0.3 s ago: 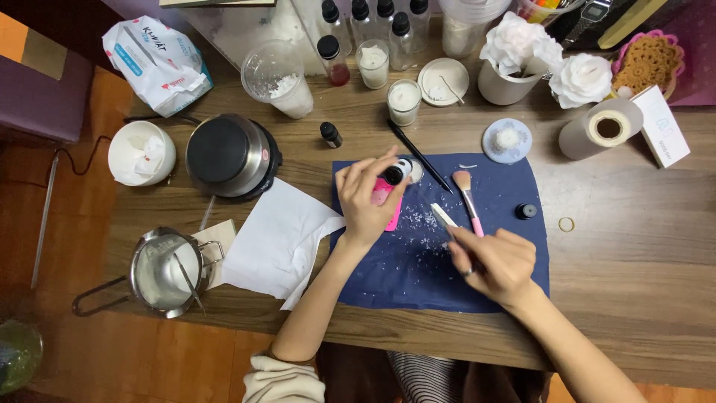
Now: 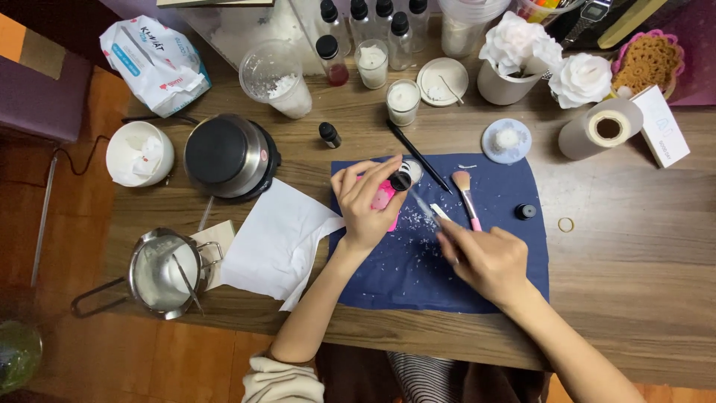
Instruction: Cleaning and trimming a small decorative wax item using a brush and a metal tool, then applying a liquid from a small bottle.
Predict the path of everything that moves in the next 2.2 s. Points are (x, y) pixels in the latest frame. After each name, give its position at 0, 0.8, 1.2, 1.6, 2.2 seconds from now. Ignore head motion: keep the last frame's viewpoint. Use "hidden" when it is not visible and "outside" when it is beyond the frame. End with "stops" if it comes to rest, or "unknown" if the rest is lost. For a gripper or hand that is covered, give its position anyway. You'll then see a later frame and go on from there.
thin metal tool: (430, 215) (428, 208) (449, 224) (429, 209) (429, 207)

